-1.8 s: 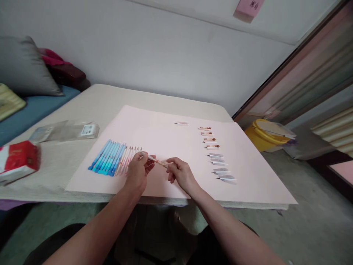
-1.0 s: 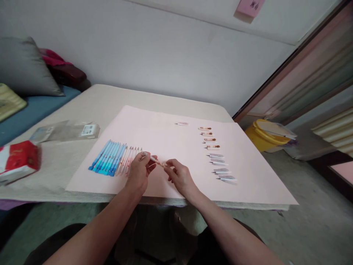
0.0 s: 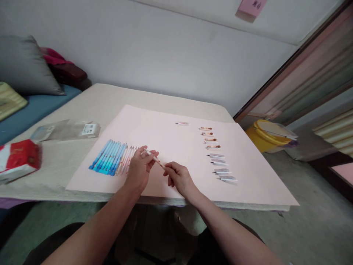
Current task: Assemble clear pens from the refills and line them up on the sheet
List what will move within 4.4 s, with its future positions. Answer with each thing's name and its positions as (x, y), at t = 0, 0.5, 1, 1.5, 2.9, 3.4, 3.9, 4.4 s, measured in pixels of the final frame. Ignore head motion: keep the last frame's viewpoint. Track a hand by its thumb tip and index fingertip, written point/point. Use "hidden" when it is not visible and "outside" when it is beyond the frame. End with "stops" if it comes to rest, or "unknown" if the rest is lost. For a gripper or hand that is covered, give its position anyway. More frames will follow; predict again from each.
pink patterned pen: (157, 160) (157, 160) (158, 162) (156, 162) hidden hidden (142, 158) (142, 158)
left hand: (154, 154)/(148, 147) (153, 153)/(147, 146) (153, 155)/(147, 145) (150, 153)/(144, 145) (176, 176)/(179, 176) (160, 169)/(163, 162) (171, 172)/(176, 172) (171, 168)/(176, 170)

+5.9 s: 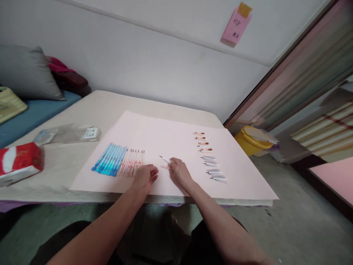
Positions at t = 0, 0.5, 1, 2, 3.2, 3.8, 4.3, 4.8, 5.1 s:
clear pen front barrel: hidden (171, 165) (166, 164) (154, 162) (145, 157) (154, 158) (152, 159) (146, 157) (142, 156)
pink pen rear barrel: hidden (177, 155) (181, 156) (181, 156) (181, 156) (181, 156) (176, 157) (173, 159) (164, 161)
thin pen refill: (165, 160) (167, 159) (167, 159) (169, 155) (158, 164) (162, 163) (161, 165) (156, 161) (152, 158)
left hand: (156, 167)/(154, 165) (160, 172)/(158, 169) (162, 173)/(159, 169) (159, 163)/(158, 162) (146, 156)/(145, 155) (162, 159)/(159, 161) (159, 159)/(155, 160) (151, 156)/(148, 157) (146, 155)/(143, 155)
right hand: (172, 168)/(169, 166) (180, 159)/(179, 160) (173, 164)/(173, 163) (175, 162)/(175, 160) (165, 169)/(165, 169) (166, 166)/(168, 168) (173, 158)/(174, 163) (176, 161)/(176, 162) (169, 166)/(168, 165)

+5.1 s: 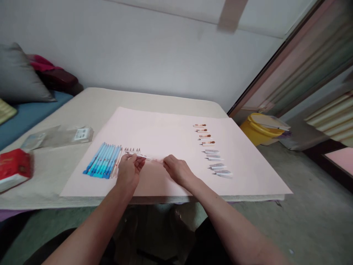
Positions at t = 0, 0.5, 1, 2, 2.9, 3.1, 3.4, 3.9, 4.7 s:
clear pen front barrel: (136, 155) (140, 155) (144, 154) (140, 155) (142, 154) stops
left hand: (138, 154)/(135, 155) (143, 154)/(139, 155) (146, 154)/(145, 156) (146, 151)/(144, 153) (145, 154)/(141, 149) stops
right hand: (165, 164)/(165, 163) (164, 166)/(164, 165) (162, 166)/(160, 169) (159, 168)/(158, 167) stops

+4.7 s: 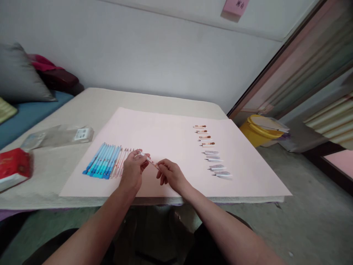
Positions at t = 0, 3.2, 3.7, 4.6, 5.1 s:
clear pen front barrel: (144, 156) (155, 155) (142, 156) (146, 154) (146, 154)
pink pen rear barrel: (156, 166) (158, 167) (141, 170) hidden hidden
right hand: (160, 166)/(157, 167) (156, 174)/(157, 174) (142, 170)/(142, 167) (165, 171)/(166, 169) (205, 155)/(202, 153)

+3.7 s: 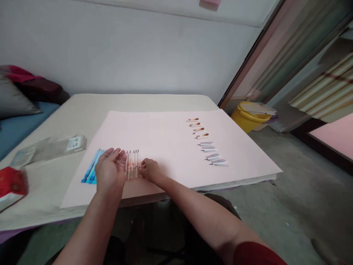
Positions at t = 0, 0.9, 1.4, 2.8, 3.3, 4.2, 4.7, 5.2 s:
grey pen front barrel: (220, 164) (220, 164) hidden hidden (184, 163) (172, 157) (164, 158) (151, 163)
grey pen rear barrel: (218, 161) (218, 161) hidden hidden hidden (170, 152) (167, 151) (167, 151)
thin pen refill: (216, 163) (216, 163) hidden hidden (183, 160) (172, 155) stops
left hand: (121, 152)/(114, 148) (152, 166)/(152, 162) unknown
right hand: (141, 170)/(141, 168) (164, 168)/(164, 166) (199, 147)/(196, 146) (223, 166)/(220, 163) (192, 163)/(188, 160) (181, 159)/(181, 157) (170, 161)/(169, 158) (183, 158)/(182, 158)

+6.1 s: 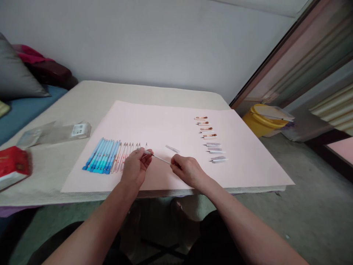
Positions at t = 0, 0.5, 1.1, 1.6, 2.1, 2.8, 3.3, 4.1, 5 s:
grey pen front barrel: (146, 152) (152, 153) (146, 152) (139, 148) (139, 149) (143, 151) (147, 149) stops
grey pen rear barrel: (173, 149) (173, 149) (171, 148) (162, 153) (162, 154) (160, 155) (162, 156) (164, 156) (163, 164)
thin pen refill: (161, 159) (162, 159) (158, 157) (151, 152) (151, 152) hidden hidden hidden hidden
left hand: (144, 149)/(145, 149) (157, 152)/(156, 154) (150, 150)/(149, 152) (139, 146)/(137, 147) (139, 145)/(136, 147) (145, 148)/(144, 150) (149, 147)/(149, 149) (149, 147)/(149, 147) (149, 146)/(147, 141)
right hand: (174, 165)/(172, 165) (169, 162)/(169, 163) (177, 151)/(178, 150) (170, 156)/(168, 155) (170, 158)/(167, 158) (169, 160)/(166, 160) (169, 158)/(167, 160) (166, 161)/(165, 158) (163, 159)/(161, 165)

